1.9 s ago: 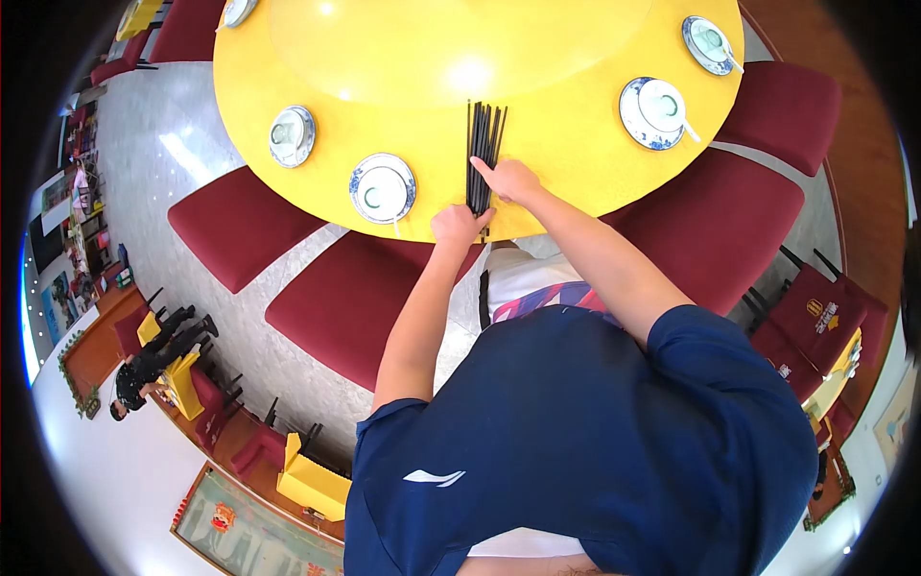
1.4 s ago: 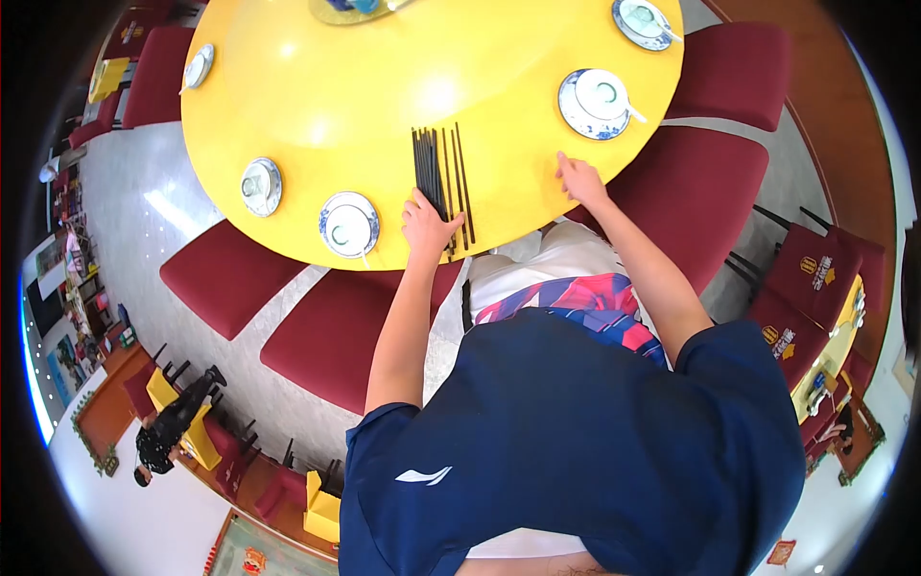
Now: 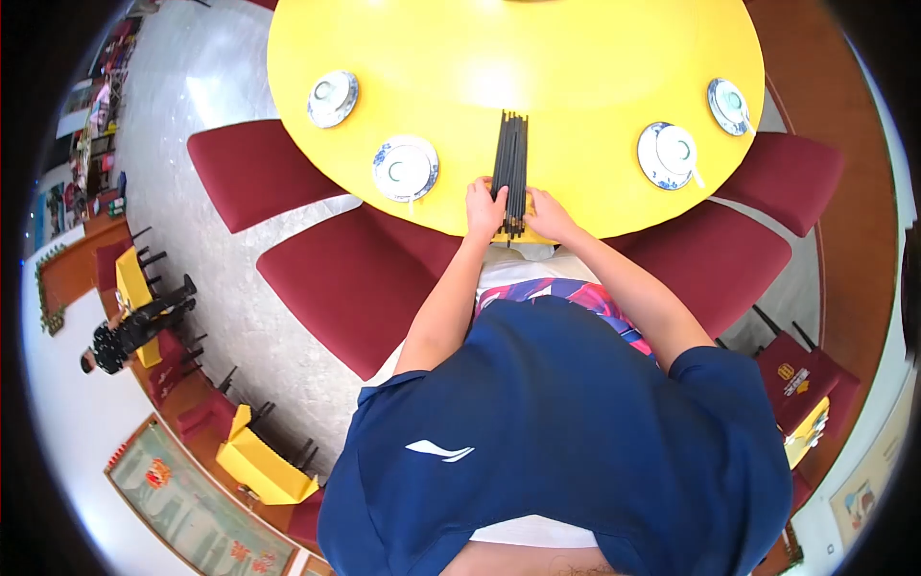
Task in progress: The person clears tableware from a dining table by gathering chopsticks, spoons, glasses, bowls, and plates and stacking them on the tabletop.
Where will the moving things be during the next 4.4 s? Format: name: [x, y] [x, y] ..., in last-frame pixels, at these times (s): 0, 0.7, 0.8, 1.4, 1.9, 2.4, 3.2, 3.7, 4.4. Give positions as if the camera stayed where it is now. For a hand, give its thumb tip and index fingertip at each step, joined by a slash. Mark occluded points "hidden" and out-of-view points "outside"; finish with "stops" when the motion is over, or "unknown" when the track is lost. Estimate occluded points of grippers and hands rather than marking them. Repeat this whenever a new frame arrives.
white ceramic spoon: [695, 174] [695, 174] [695, 174] [695, 174] [707, 162] [500, 322] [414, 443] [339, 415] [268, 353]
white ceramic spoon: [412, 200] [412, 200] [412, 200] [412, 200] [412, 200] [412, 200] [412, 200] [413, 197] [252, 348]
left hand: [505, 189]/[490, 179] [389, 243]/[398, 251] [382, 243]/[391, 250] [415, 260]/[424, 266] [476, 287]/[486, 297] [457, 308]/[485, 282] [390, 436]/[393, 437] [319, 403]/[322, 404] [250, 325]/[259, 333]
right hand: [528, 212]/[529, 185] [503, 222]/[507, 213] [510, 223]/[516, 213] [690, 193]/[713, 190] [711, 185]/[712, 194] [527, 347]/[533, 362] [410, 226]/[420, 225] [410, 208]/[415, 215] [267, 368]/[269, 375]

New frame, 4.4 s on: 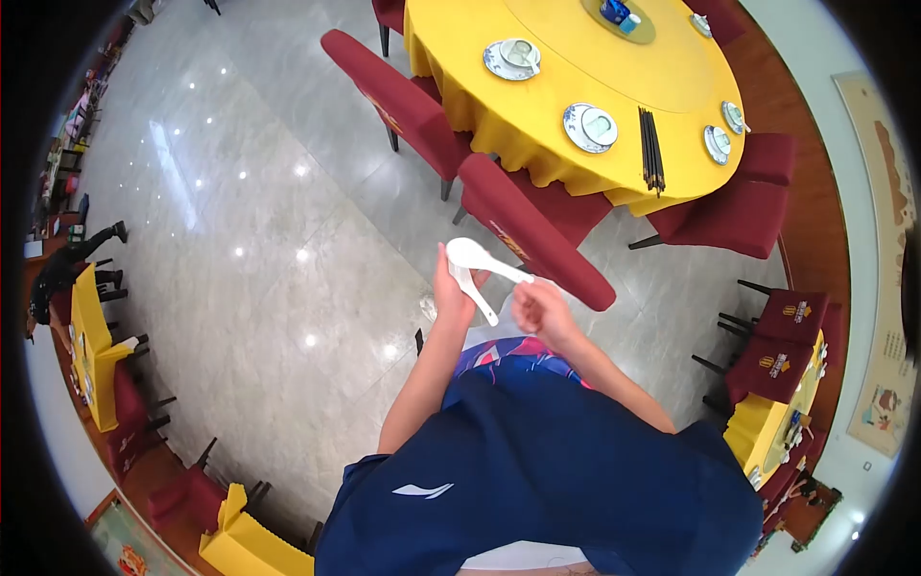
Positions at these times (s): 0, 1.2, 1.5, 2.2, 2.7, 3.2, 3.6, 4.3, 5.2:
white ceramic spoon: [472, 291] [281, 135] [294, 74] hidden hidden hidden hidden hidden hidden
white ceramic spoon: [484, 261] [281, 129] [295, 69] [267, 35] hidden hidden hidden hidden hidden
white ceramic spoon: [530, 63] [529, 60] [540, 52] [269, 6] [242, 15] outside outside outside hidden
left hand: [441, 247]/[464, 256] [284, 103]/[289, 106] [303, 47]/[306, 50] [283, 7]/[288, 11] [253, 2]/[257, 2] outside outside outside outside
right hand: [526, 282]/[522, 297] [527, 65]/[534, 77] [541, 64]/[540, 75] [271, 16]/[261, 26] outside/[284, 13] outside outside outside outside

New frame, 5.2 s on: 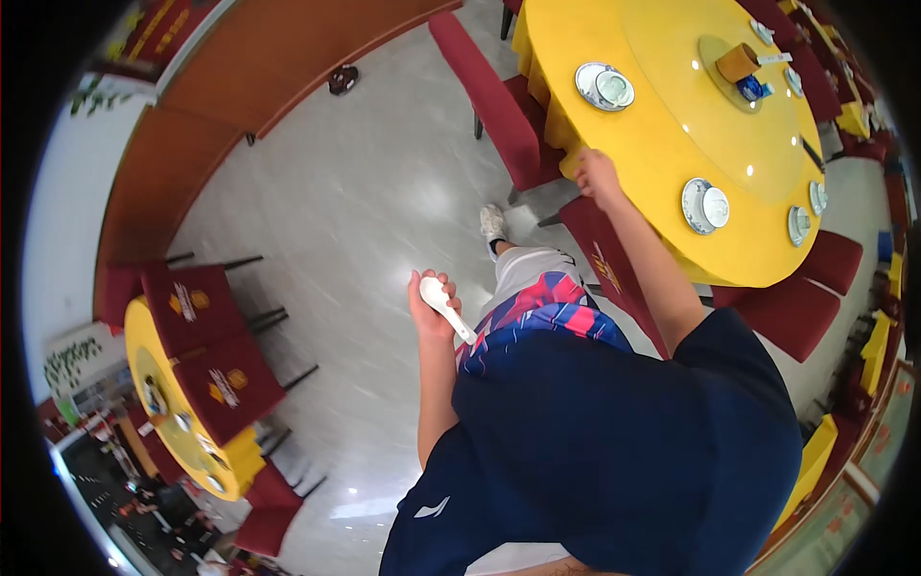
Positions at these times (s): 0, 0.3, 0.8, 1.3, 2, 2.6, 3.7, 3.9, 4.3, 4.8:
white ceramic spoon: [445, 307] [420, 205] [413, 108] [335, 47] hidden hidden hidden hidden hidden hidden
white ceramic spoon: [599, 98] [607, 103] [641, 94] [345, 21] [314, 25] outside outside outside hidden hidden
left hand: [412, 273]/[429, 275] [399, 171]/[409, 174] [415, 76]/[422, 85] [337, 16]/[353, 24] [308, 3]/[315, 5] outside outside outside outside outside
right hand: [584, 147]/[577, 160] [604, 103]/[604, 121] [634, 104]/[621, 110] [349, 26]/[341, 39] outside/[334, 14] outside outside outside outside outside

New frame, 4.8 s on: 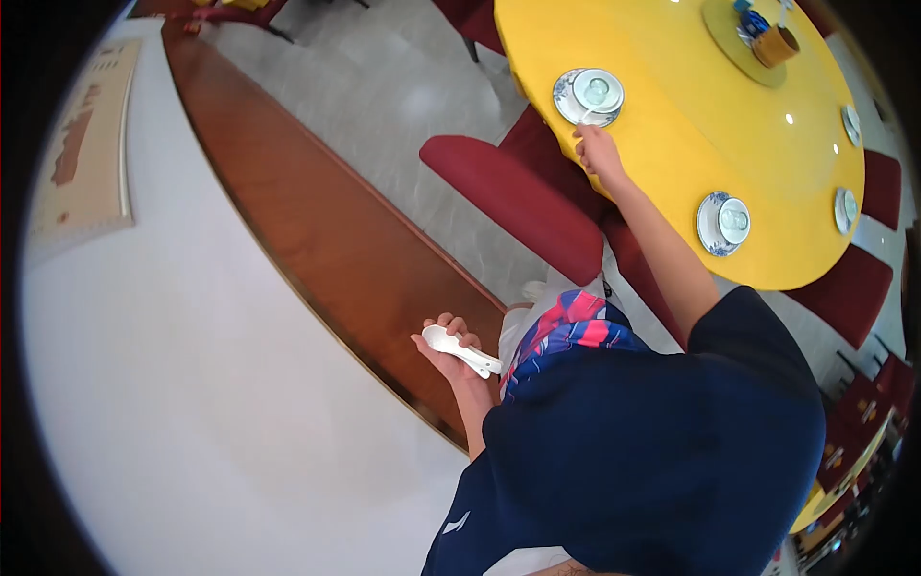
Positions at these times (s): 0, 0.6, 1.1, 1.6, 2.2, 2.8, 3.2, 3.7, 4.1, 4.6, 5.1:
white ceramic spoon: [456, 347] [455, 351] [426, 362] hidden hidden hidden hidden hidden hidden hidden hidden
white ceramic spoon: [586, 114] [648, 128] [400, 376] [317, 222] [294, 83] [281, 12] [280, 1] outside outside hidden hidden
left hand: [411, 337]/[426, 326] [411, 346]/[425, 337] [386, 389]/[393, 354] [299, 224]/[311, 209] [291, 72]/[302, 72] outside outside outside outside unknown
right hand: [579, 128]/[575, 137] [634, 128]/[629, 131] [427, 363]/[443, 371] [327, 227]/[343, 248] [292, 85]/[299, 107] outside/[274, 15] outside outside outside unknown

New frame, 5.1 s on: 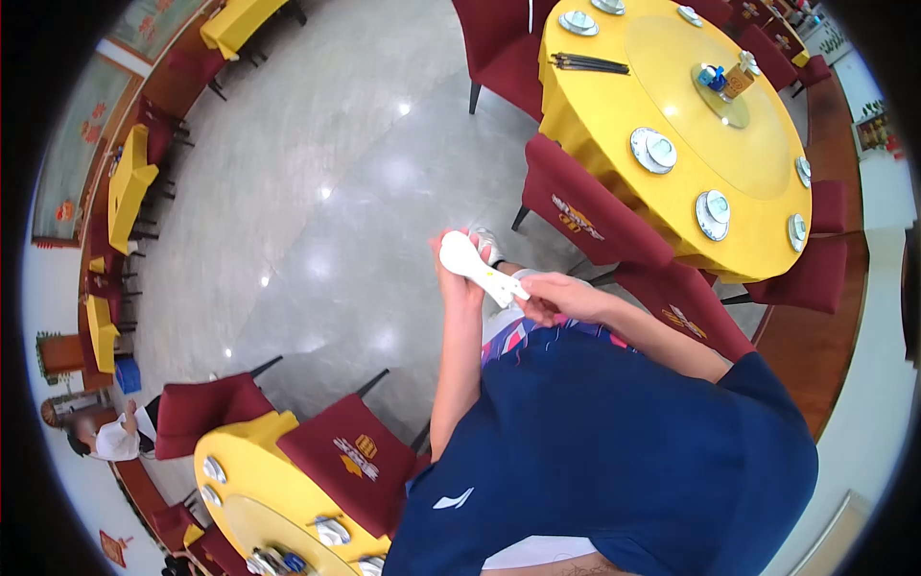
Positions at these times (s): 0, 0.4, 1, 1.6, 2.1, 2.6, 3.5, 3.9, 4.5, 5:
white ceramic spoon: [476, 264] [404, 207] [440, 100] [478, 93] [580, 64] [599, 66] [622, 89] [619, 78] [618, 76] [623, 83]
left hand: [425, 241]/[448, 230] [360, 196]/[388, 187] [419, 75]/[441, 84] [490, 57]/[498, 68] [598, 59]/[598, 62] [614, 56]/[610, 58] [642, 79]/[643, 83] [637, 70]/[640, 69] [628, 63]/[629, 61] [609, 52]/[615, 49]
right hand: [524, 284]/[524, 307] [441, 198]/[440, 219] [463, 100]/[453, 118] [508, 73]/[496, 95] [569, 55]/[591, 59] [591, 55]/[601, 65] [627, 82]/[631, 85] [626, 73]/[630, 77] [628, 73]/[631, 79] [672, 133]/[687, 142]

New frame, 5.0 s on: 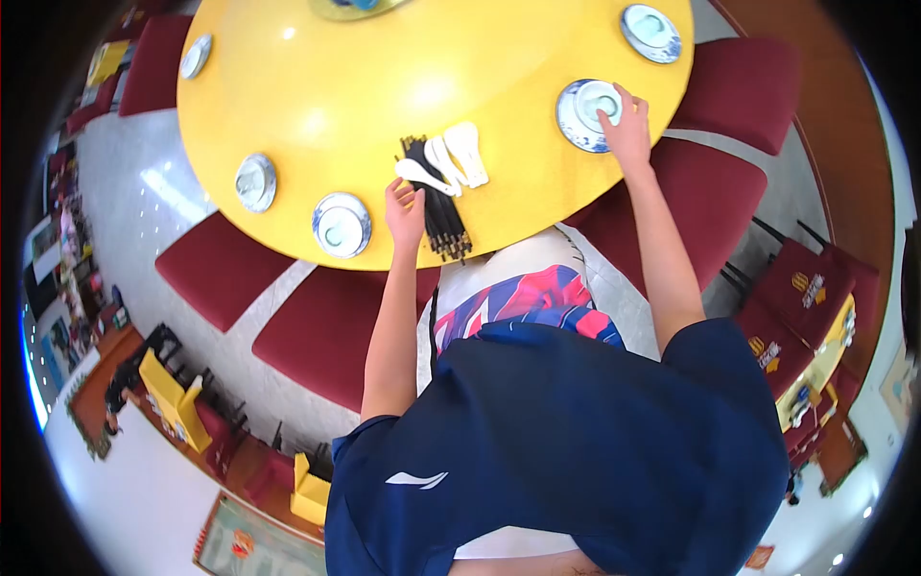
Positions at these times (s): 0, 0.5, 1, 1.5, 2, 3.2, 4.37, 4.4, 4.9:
clear drinking glass: [604, 107] [577, 104] [493, 134] [459, 143] [456, 144] hidden hidden hidden hidden
clear drinking glass: [335, 233] [335, 233] [335, 233] [335, 233] [337, 225] [489, 120] [485, 105] [487, 105] [453, 105]
clear drinking glass: [652, 27] [652, 27] [652, 27] [652, 27] [652, 27] [546, 95] hidden hidden [539, 105]
left hand: [422, 192]/[402, 179] [358, 228]/[345, 226] [447, 156]/[430, 136] [362, 189]/[343, 178] [349, 233]/[330, 216] [499, 128]/[489, 107] [477, 125]/[469, 117] [479, 126]/[470, 117] [457, 137]/[438, 96]
right hand: [604, 111]/[616, 89] [571, 111]/[576, 88] [490, 144]/[485, 121] [456, 155]/[455, 127] [529, 144]/[536, 109] [542, 104]/[542, 78] [512, 120]/[520, 97] [515, 121]/[521, 98] [520, 117]/[527, 90]

